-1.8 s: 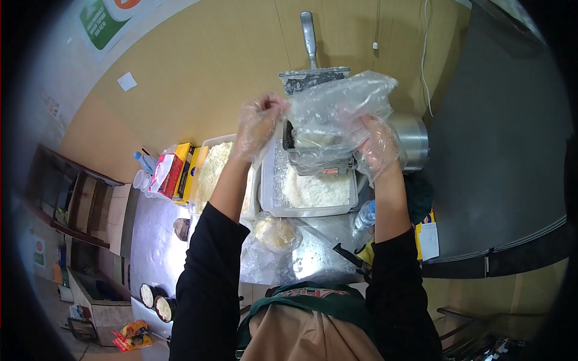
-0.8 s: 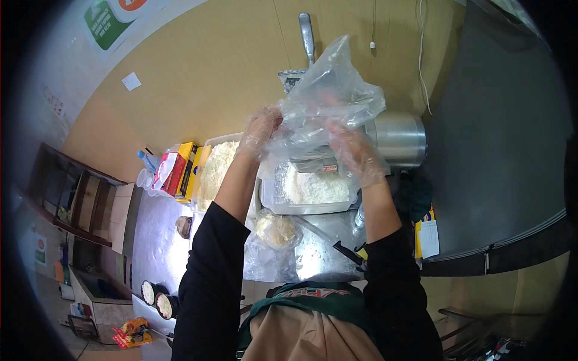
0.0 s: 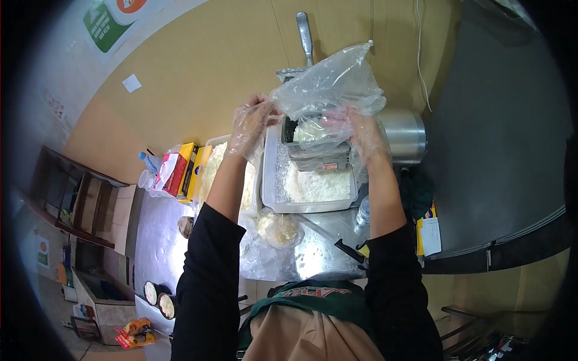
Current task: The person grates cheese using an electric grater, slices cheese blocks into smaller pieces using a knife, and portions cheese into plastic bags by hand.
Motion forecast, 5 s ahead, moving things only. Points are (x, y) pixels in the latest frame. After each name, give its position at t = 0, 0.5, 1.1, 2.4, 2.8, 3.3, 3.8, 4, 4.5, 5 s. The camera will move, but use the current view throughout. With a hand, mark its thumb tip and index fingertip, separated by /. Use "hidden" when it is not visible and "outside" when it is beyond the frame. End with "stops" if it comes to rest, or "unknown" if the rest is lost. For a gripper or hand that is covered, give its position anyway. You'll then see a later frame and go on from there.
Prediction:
large clear plastic bag: (332, 90) (325, 87) (325, 83) (221, 109) (147, 209) (146, 249) (149, 274) (151, 277) (158, 268) (160, 267)
metal grater press with handle: (309, 61) (309, 61) (309, 61) (269, 84) (305, 70) (266, 148) (266, 158) (261, 161) (252, 162) (250, 157)
left hand: (268, 99)/(269, 103) (301, 119)/(298, 105) (302, 124)/(297, 111) (219, 140)/(217, 138) (161, 248)/(160, 236) (165, 284)/(165, 272) (171, 303)/(169, 292) (172, 304)/(171, 294) (178, 302)/(176, 288) unknown
right hand: (347, 104)/(340, 102) (346, 104)/(338, 100) (335, 101)/(324, 97) (314, 88)/(312, 88) (295, 28)/(305, 17) (297, 89)/(296, 92) (299, 88)/(298, 98) (300, 90)/(298, 103) (298, 103)/(296, 116) (306, 120)/(305, 132)

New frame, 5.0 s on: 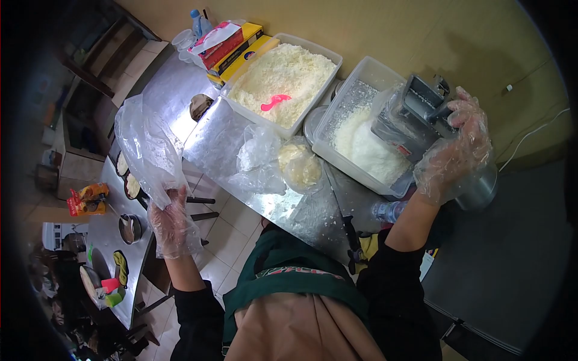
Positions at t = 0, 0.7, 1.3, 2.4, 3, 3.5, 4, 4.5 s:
large clear plastic bag: (147, 149) (150, 148) (154, 145) (162, 143) (164, 142) (168, 155) (167, 172) (198, 141)
metal grater press with handle: (433, 110) (430, 105) (430, 105) stops
right hand: (479, 122)/(454, 122) (463, 136)/(441, 132) (456, 141)/(435, 135) (448, 146)/(431, 141) (445, 148)/(427, 145) (450, 151)/(432, 138) (432, 157)/(433, 135) (425, 149)/(440, 120)

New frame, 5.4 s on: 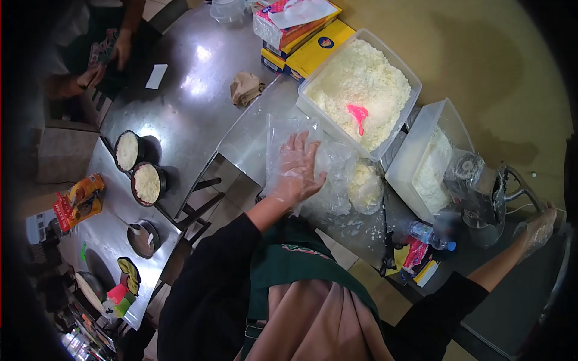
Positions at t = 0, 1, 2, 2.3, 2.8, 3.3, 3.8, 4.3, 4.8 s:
large clear plastic bag: (293, 144) (290, 150) (287, 148) (289, 151) (291, 150) (288, 153) (292, 157) (292, 161) (292, 156)
metal grater press with handle: (506, 194) (526, 175) stops
crumpled white tissue: (316, 170) (316, 170) (348, 169) (351, 177) (323, 172) (346, 164) (316, 160) (332, 190) (275, 152)
small clear plastic wrapper: (337, 162) (337, 162) (345, 156) (346, 161) (333, 157) (340, 155) (328, 155) (329, 161) (287, 147)
left hand: (320, 168)/(315, 141) (281, 158)/(293, 143) (273, 158)/(282, 130) (272, 161)/(282, 134) (270, 159)/(279, 131) (268, 161)/(278, 133) (270, 165)/(280, 136) (273, 165)/(285, 136) (269, 171)/(278, 141)
right hand: (553, 209)/(548, 202) (375, 183)/(392, 153) (342, 169)/(359, 156) (343, 178)/(360, 165) (326, 178)/(328, 161) (339, 163)/(348, 150) (316, 165)/(320, 155) (342, 176)/(335, 165) (275, 162)/(281, 145)

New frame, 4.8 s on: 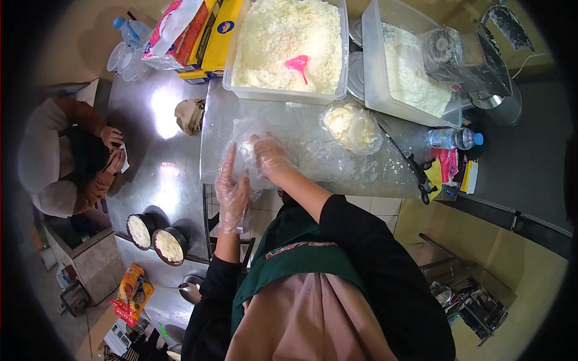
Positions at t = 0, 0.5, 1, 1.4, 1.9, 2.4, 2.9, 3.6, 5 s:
large clear plastic bag: (256, 149) (254, 136) (252, 144) (250, 150) (255, 157) (308, 197) (346, 223) (337, 211) (358, 206)
crumpled white tissue: (248, 151) (242, 150) (256, 142) (264, 135) (287, 150) (369, 184) (403, 188) (413, 159) (405, 146)
long black-handled knife: (408, 157) (408, 157) (408, 157) (408, 157) (408, 157) (408, 157) (408, 157) (420, 148) (419, 147)
left hand: (244, 176)/(233, 145) (238, 166)/(229, 134) (243, 172)/(231, 140) (238, 171)/(227, 138) (247, 191)/(234, 156) (303, 236)/(279, 199) (336, 262)/(314, 237) (330, 225)/(317, 207) (354, 213)/(339, 195)
right hand: (253, 161)/(249, 142) (255, 159)/(247, 138) (267, 148)/(260, 129) (274, 139)/(271, 121) (299, 134)/(277, 127) (383, 158)/(363, 146) (417, 178)/(401, 160) (412, 164)/(414, 150) (381, 171)/(381, 170)

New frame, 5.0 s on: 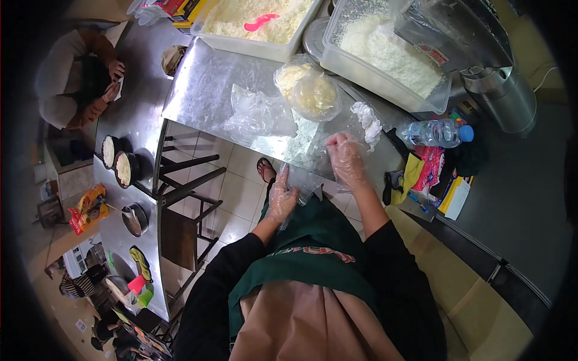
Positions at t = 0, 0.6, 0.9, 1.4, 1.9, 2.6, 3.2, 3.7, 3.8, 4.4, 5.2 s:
large clear plastic bag: (303, 183) (307, 184) (306, 184) (306, 183) (294, 177) (297, 177) (288, 176) (303, 182) (304, 183) (284, 177) (256, 167)
crumpled white tissue: (368, 123) (368, 123) (368, 123) (361, 116) (324, 136) (328, 135) (306, 140) (352, 150) (364, 153) (314, 146) (252, 149)
left hand: (296, 189)/(285, 164) (300, 190)/(291, 166) (299, 189)/(290, 165) (299, 187)/(289, 164) (291, 182)/(278, 162) (292, 181)/(279, 161) (285, 180)/(271, 161) (296, 185)/(284, 164) (299, 185)/(288, 163) (276, 179)/(271, 159) (258, 175)/(257, 154)
right hand: (329, 145)/(330, 143) (333, 156)/(335, 146) (333, 148)/(333, 147) (369, 128)/(367, 113) (326, 149)/(319, 134) (331, 143)/(332, 130) (305, 152)/(302, 138) (354, 158)/(350, 145) (364, 162)/(363, 149) (316, 156)/(319, 143) (259, 159)/(257, 144)

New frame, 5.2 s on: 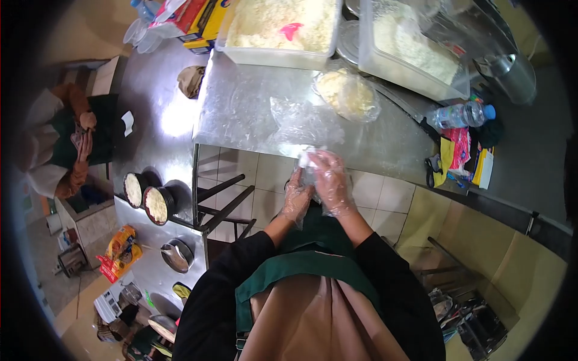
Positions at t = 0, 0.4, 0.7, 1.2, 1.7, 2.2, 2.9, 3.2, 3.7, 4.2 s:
large clear plastic bag: (308, 177) (302, 178) (288, 177) (276, 173) (261, 166) (270, 164) (286, 177) (321, 179) (339, 182) (353, 185)
crumpled white tissue: (307, 160) (270, 122) (204, 86) (253, 159) (205, 92) (225, 122) (268, 155) (375, 141) (386, 106) (413, 140)
left hand: (313, 185)/(306, 164) (301, 193)/(293, 175) (291, 193)/(278, 173) (280, 187)/(265, 170) (264, 182)/(248, 168) (268, 176)/(255, 163) (291, 180)/(277, 163) (313, 186)/(301, 165) (332, 187)/(318, 169) (346, 190)/(335, 173)
right hand: (316, 168)/(312, 154) (279, 126)/(273, 113) (210, 84)/(203, 78) (261, 159)/(255, 155) (207, 97)/(202, 95) (242, 129)/(228, 125) (281, 162)/(271, 156) (382, 157)/(376, 144) (385, 118)/(386, 104) (408, 146)/(408, 135)

